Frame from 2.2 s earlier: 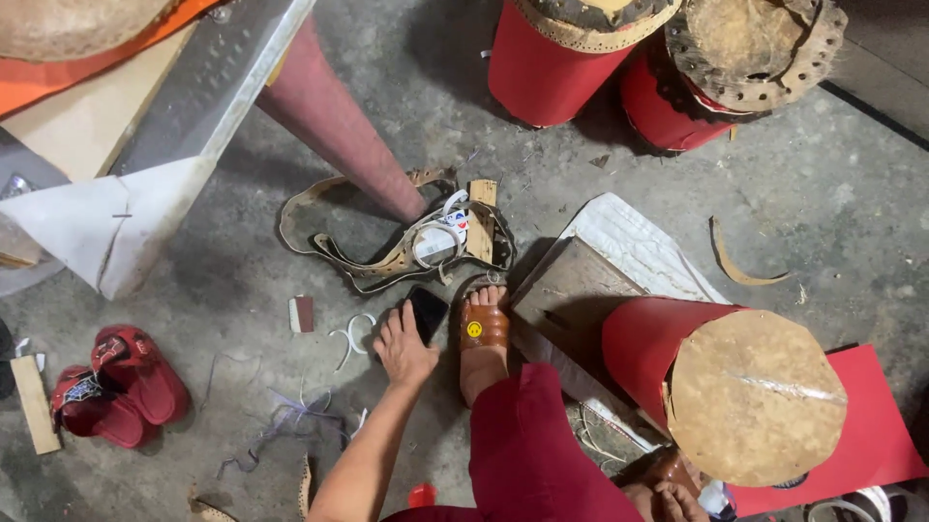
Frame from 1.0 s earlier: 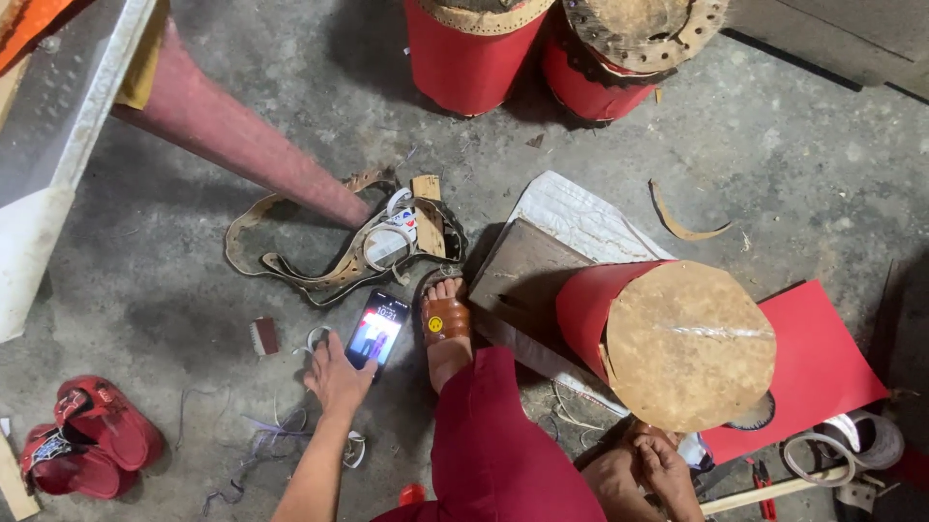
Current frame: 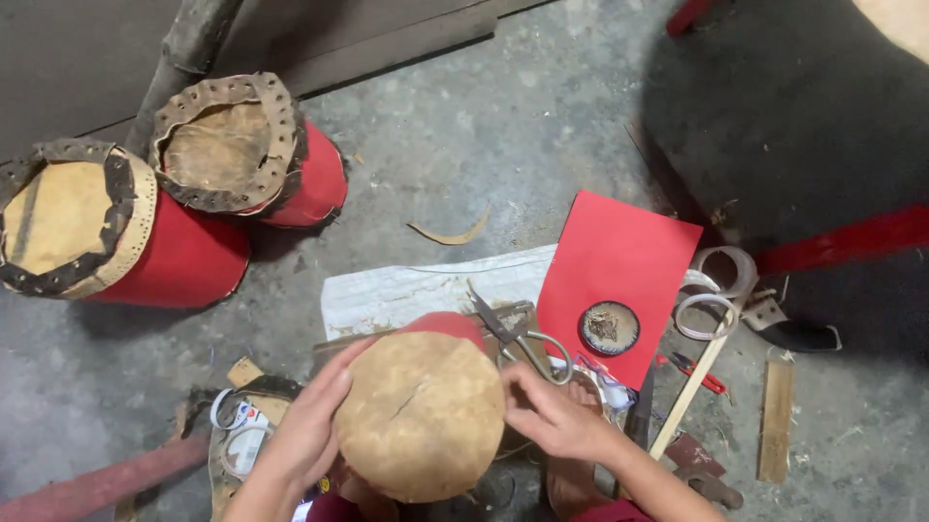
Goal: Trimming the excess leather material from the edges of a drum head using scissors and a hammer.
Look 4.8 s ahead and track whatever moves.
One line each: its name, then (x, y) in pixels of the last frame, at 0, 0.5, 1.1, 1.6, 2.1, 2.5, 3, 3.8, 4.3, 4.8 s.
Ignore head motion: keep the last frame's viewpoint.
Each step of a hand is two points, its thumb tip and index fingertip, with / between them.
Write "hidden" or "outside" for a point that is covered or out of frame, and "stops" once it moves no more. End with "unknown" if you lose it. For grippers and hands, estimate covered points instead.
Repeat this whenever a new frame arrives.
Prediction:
red drum with plain round leather head: (422, 409) (419, 426) (418, 419) (412, 423) (409, 425) (402, 419) (382, 420) (402, 413) (402, 415) (399, 402)
left hand: (352, 370)/(374, 342) (467, 372)/(475, 356) (448, 353)/(445, 356) (366, 336)/(384, 318) (345, 385)/(360, 344) (316, 402)/(334, 350) (280, 416)/(325, 364) (330, 423)/(330, 371) (428, 345)/(432, 322) (422, 325)/(430, 333)
right hand: (504, 408)/(504, 402) (490, 393)/(477, 379) (490, 407)/(501, 413) (505, 413)/(490, 360) (453, 381)/(440, 341) (459, 381)/(442, 333) (435, 357)/(410, 337) (477, 404)/(455, 353) (475, 409)/(454, 356) (533, 374)/(541, 350)

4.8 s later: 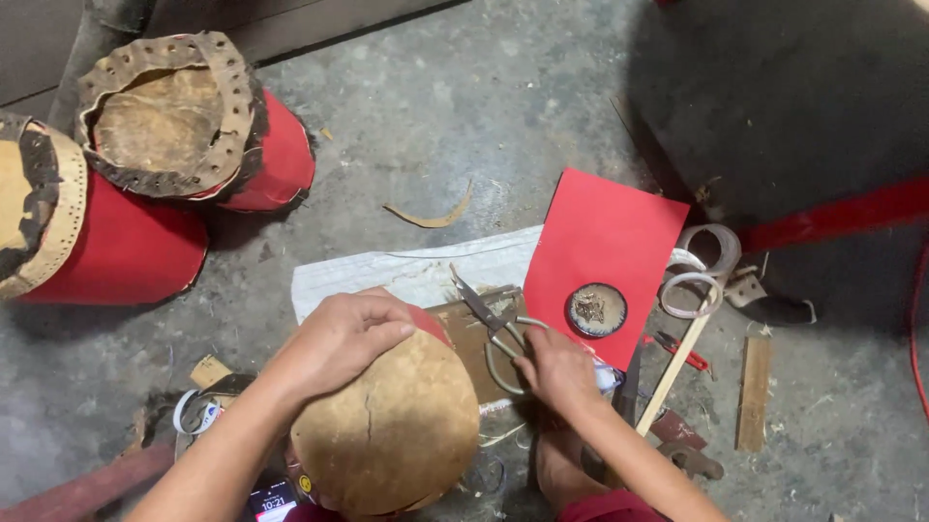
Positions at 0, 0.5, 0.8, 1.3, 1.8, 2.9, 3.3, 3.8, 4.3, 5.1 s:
red drum with plain round leather head: (388, 415) (395, 422) (397, 421) (399, 420) (397, 419) (403, 420) (400, 417) (409, 416) stops
large metal scissors: (496, 328) (534, 348) (558, 377) (538, 386) (528, 374) (517, 364) (509, 350) (517, 350) (514, 343) (506, 341)
left hand: (410, 329)/(419, 335) (378, 370)/(364, 309) (339, 413)/(331, 360) (343, 412)/(335, 360) (345, 412)/(335, 360) (346, 412)/(340, 361) (345, 412)/(338, 358) (356, 414)/(340, 345) (459, 488)/(460, 406) (463, 484)/(460, 409)
right hand: (522, 365)/(529, 340) (540, 359)/(522, 352) (558, 400)/(535, 392) (562, 441)/(541, 383) (534, 404)/(529, 379) (517, 392)/(536, 377) (515, 390)/(525, 351) (517, 371)/(537, 367) (515, 381)/(532, 347) (502, 376)/(518, 341)

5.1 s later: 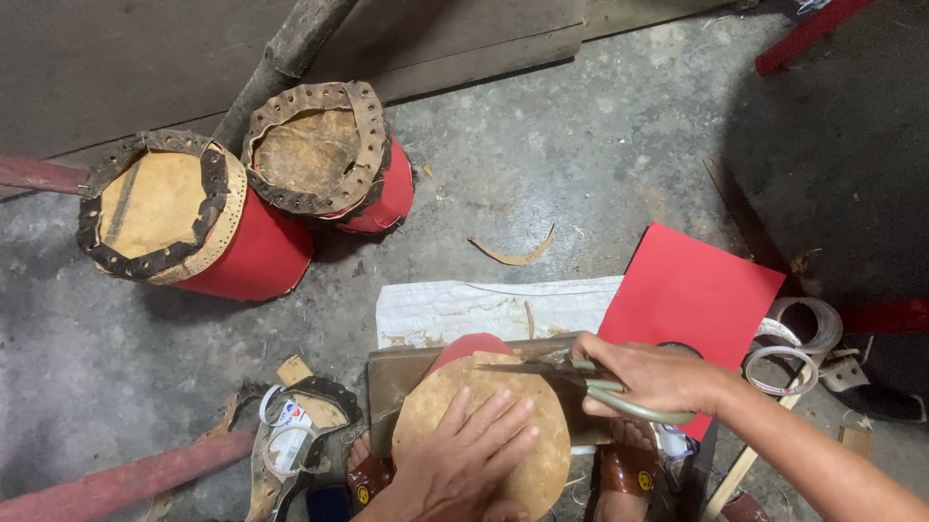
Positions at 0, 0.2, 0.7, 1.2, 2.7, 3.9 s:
large metal scissors: (581, 376) (581, 374) (575, 366) (578, 373) (562, 365) (557, 362)
right hand: (577, 409)/(594, 377) (575, 408)/(603, 378) (576, 403)/(594, 367) (575, 398)/(600, 376) (562, 403)/(579, 379) (552, 395)/(576, 367)

